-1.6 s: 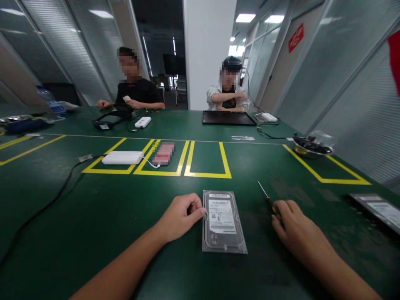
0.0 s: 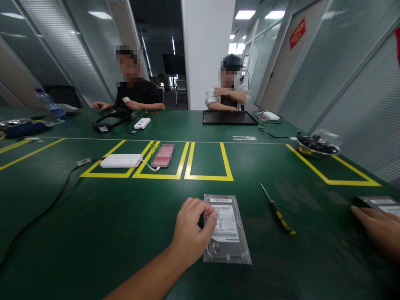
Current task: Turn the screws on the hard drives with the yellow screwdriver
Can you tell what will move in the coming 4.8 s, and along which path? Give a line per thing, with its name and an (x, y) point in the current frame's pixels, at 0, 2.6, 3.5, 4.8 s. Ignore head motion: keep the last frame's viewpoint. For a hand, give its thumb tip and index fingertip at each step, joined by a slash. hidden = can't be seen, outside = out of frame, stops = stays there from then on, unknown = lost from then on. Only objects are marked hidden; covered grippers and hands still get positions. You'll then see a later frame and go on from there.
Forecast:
yellow and black screwdriver: (278, 213) (278, 213) (278, 213) (267, 190)
tiny metal screw: hidden (316, 200) (237, 233) hidden
left hand: (213, 212)/(213, 218) (217, 219)/(217, 222) (235, 238)/(240, 237) (229, 228)/(230, 232)

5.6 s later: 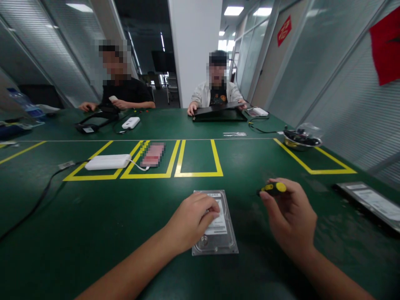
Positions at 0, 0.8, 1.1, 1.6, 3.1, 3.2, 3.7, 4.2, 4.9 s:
yellow and black screwdriver: (271, 189) (250, 200) (249, 201) (250, 202) (259, 199) (259, 198) (257, 200) (258, 199) (247, 202)
left hand: (217, 213)/(218, 216) (231, 215)/(231, 216) (230, 216)/(231, 218) (230, 214)/(231, 217) (227, 234)/(227, 228) stops
right hand: (263, 192)/(269, 182) (252, 199)/(244, 191) (250, 201)/(245, 192) (251, 202)/(246, 192) (268, 193)/(271, 180) (268, 193)/(271, 180) (267, 196)/(270, 182) (267, 195)/(270, 181) (255, 199)/(249, 184)

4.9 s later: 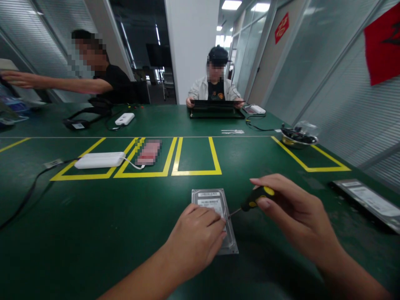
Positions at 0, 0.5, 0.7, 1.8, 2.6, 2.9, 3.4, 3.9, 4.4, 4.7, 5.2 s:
yellow and black screwdriver: (250, 203) (237, 202) (233, 200) (237, 194) (238, 195) (238, 195) (238, 194) (236, 194) (237, 194) (238, 196) (241, 198)
left hand: (225, 233)/(229, 226) (225, 232)/(229, 225) (224, 232)/(228, 225) (223, 234)/(224, 229) (223, 234)/(227, 228) (223, 234)/(226, 228) (223, 234)/(227, 227) (223, 234)/(226, 229) (223, 234)/(228, 225) (223, 234)/(229, 226) (225, 220)/(225, 218)
right hand: (258, 199)/(251, 183) (239, 200)/(236, 194) (237, 199)/(233, 192) (244, 190)/(239, 185) (246, 190)/(239, 186) (248, 192)/(238, 183) (247, 188)/(239, 182) (244, 189)/(235, 181) (252, 187)/(238, 182) (244, 190)/(247, 188) (245, 190)/(245, 193)

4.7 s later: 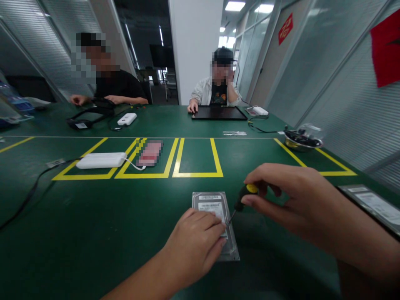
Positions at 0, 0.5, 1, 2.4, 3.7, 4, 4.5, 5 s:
left hand: (224, 240)/(230, 231) (226, 225)/(226, 223) (228, 222)/(231, 220) stops
right hand: (247, 196)/(250, 194) (248, 196)/(248, 200) (258, 192)/(246, 197) (255, 196)/(245, 199) (251, 196)/(246, 195) (253, 197)/(249, 198) (252, 195)/(247, 199) (258, 192)/(244, 191)

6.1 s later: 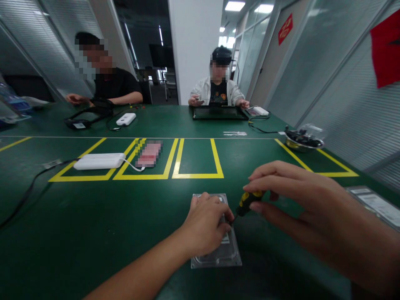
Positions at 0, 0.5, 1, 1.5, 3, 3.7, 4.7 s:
left hand: (228, 226)/(231, 222) (228, 226)/(231, 222) (228, 225)/(231, 224) (228, 226)/(231, 224) (234, 265)/(231, 235) (232, 260)/(231, 235) (230, 259)/(230, 236)
right hand: (259, 199)/(243, 195) (255, 199)/(248, 201) (257, 203)/(247, 203) (260, 202)/(245, 203) (259, 207)/(252, 195) (261, 204)/(251, 192) (261, 207)/(250, 190)

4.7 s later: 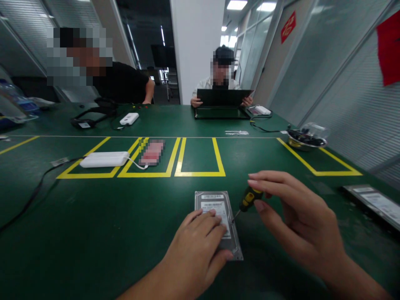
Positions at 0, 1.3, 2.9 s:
yellow and black screwdriver: (246, 203) (247, 202) (301, 192)
left hand: (232, 254)/(232, 232) (232, 224)/(234, 219) (233, 284)/(227, 224)
right hand: (262, 202)/(251, 185) (261, 202)/(249, 187) (314, 200)/(317, 188)

